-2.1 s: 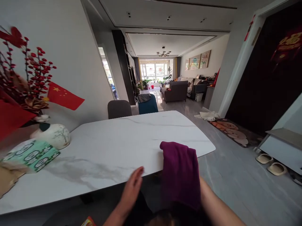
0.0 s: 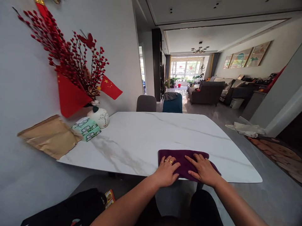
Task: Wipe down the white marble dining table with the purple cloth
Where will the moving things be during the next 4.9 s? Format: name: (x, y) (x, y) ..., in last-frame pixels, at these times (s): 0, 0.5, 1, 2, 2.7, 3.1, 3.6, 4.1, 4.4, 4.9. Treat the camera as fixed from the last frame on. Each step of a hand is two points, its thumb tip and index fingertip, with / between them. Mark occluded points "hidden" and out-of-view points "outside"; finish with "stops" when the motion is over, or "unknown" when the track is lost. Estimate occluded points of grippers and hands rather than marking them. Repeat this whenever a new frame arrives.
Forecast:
purple cloth: (184, 163) (183, 170) (180, 168) (150, 167) (159, 155) (162, 137) (164, 128) (165, 139) (166, 151) (171, 162)
left hand: (178, 176)/(181, 166) (170, 178)/(175, 175) (176, 176)/(176, 167) (139, 182)/(147, 169) (155, 159)/(161, 152) (161, 138)/(164, 134) (163, 128)/(164, 126) (163, 140)/(165, 137) (165, 155)/(168, 149) (169, 171)/(172, 161)
right hand: (189, 171)/(186, 156) (192, 176)/(184, 167) (187, 175)/(181, 165) (158, 176)/(149, 166) (168, 158)/(162, 152) (168, 138)/(165, 134) (168, 128)/(166, 125) (172, 141)/(168, 136) (176, 155)/(170, 149) (182, 170)/(174, 161)

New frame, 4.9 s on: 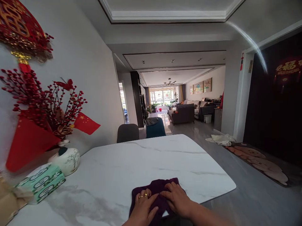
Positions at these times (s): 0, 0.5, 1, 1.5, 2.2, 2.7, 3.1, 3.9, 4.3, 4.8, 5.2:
purple cloth: (156, 196) (159, 175) (160, 156) (161, 154) (169, 178) (173, 187) (173, 179) (172, 153) (172, 153) (177, 169) (184, 183)
left hand: (155, 209)/(158, 195) (159, 177)/(161, 171) (161, 156)/(162, 153) (160, 154)/(161, 152) (168, 181)/(170, 174) (173, 197)/(175, 188) (176, 186)/(176, 179) (174, 154)/(173, 152) (173, 153)/(173, 151) (177, 171)/(178, 167) (185, 191)/(187, 184)
right hand: (169, 202)/(160, 194) (168, 176)/(162, 170) (166, 155)/(162, 152) (166, 154)/(163, 151) (179, 179)/(171, 174) (186, 193)/(177, 187) (184, 183)/(176, 178) (177, 153)/(174, 151) (178, 153)/(174, 150) (187, 172)/(180, 166) (198, 190)/(189, 183)

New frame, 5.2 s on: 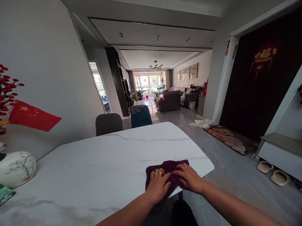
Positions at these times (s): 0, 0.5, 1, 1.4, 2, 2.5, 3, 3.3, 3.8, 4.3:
purple cloth: (168, 175) (171, 161) (170, 141) (171, 138) (188, 157) (193, 171) (187, 153) (180, 142) (174, 134) (179, 140)
left hand: (168, 183)/(171, 175) (173, 165)/(175, 160) (172, 141)/(171, 139) (172, 137)/(171, 135) (191, 159)/(190, 154) (197, 177)/(197, 170) (191, 156)/(190, 153) (184, 143)/(183, 142) (178, 132)/(176, 132) (181, 141)/(180, 138)
right hand: (181, 179)/(173, 174) (180, 162)/(175, 158) (175, 140)/(172, 137) (176, 137)/(174, 134) (198, 158)/(192, 153) (207, 174)/(199, 168) (196, 152)/(191, 149) (188, 141)/(184, 139) (180, 132)/(178, 130) (187, 140)/(183, 137)

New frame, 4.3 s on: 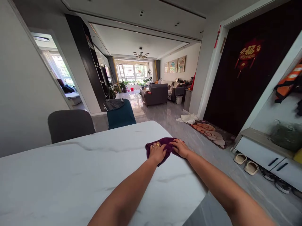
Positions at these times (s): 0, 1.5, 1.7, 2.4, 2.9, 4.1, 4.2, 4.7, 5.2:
purple cloth: (164, 148) (158, 172) (152, 159) (145, 145) (133, 184) (113, 180) (113, 173) (114, 153) (98, 186)
left hand: (166, 150)/(166, 146) (157, 177)/(158, 170) (151, 161)/(151, 157) (143, 146)/(144, 142) (128, 189)/(132, 179) (108, 187)/(113, 177) (110, 176)/(114, 169) (110, 155)/(112, 151) (91, 190)/(97, 180)
right hand: (173, 149)/(169, 144) (163, 170)/(159, 163) (157, 156)/(153, 151) (150, 144)/(148, 140) (142, 186)/(137, 178) (119, 180)/(116, 174) (119, 172)/(116, 166) (119, 152)/(118, 148) (105, 184)/(104, 176)

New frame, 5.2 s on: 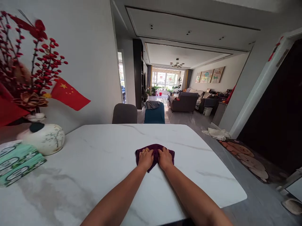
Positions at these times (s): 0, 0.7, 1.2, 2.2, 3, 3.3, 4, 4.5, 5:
purple cloth: (155, 154) (143, 207) (138, 174) (136, 143) (113, 202) (107, 215) (112, 161) (114, 146) (104, 158)
left hand: (151, 155)/(153, 151) (136, 222)/(142, 207) (135, 181)/(139, 172) (133, 142)/(134, 141) (103, 210)/(110, 199) outside/(104, 217) (107, 163)/(111, 157) (110, 145)/(111, 143) (99, 158)/(102, 155)
right hand: (160, 155)/(158, 150) (150, 218)/(145, 205) (142, 179)/(140, 170) (139, 142)/(139, 140) (119, 209)/(117, 202) outside/(109, 218) (114, 164)/(114, 158) (115, 145)/(117, 143) (107, 158)/(108, 156)

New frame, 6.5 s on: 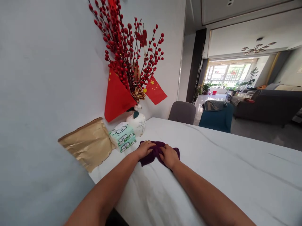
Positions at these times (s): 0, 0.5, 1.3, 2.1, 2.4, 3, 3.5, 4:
purple cloth: (158, 151) (156, 138) (146, 156) (143, 163) (143, 157) (139, 157) (126, 175) (143, 208)
left hand: (153, 150)/(156, 147) (153, 135)/(155, 134) (140, 155)/(144, 152) (135, 162)/(141, 157) (137, 155)/(142, 150) (134, 155)/(137, 153) (114, 177)/(121, 170) (127, 214)/(136, 201)
right hand: (160, 155)/(160, 150) (158, 138)/(159, 137) (148, 160)/(148, 156) (144, 169)/(145, 164) (143, 162)/(144, 159) (140, 160)/(142, 157) (125, 190)/(128, 179) outside/(148, 218)

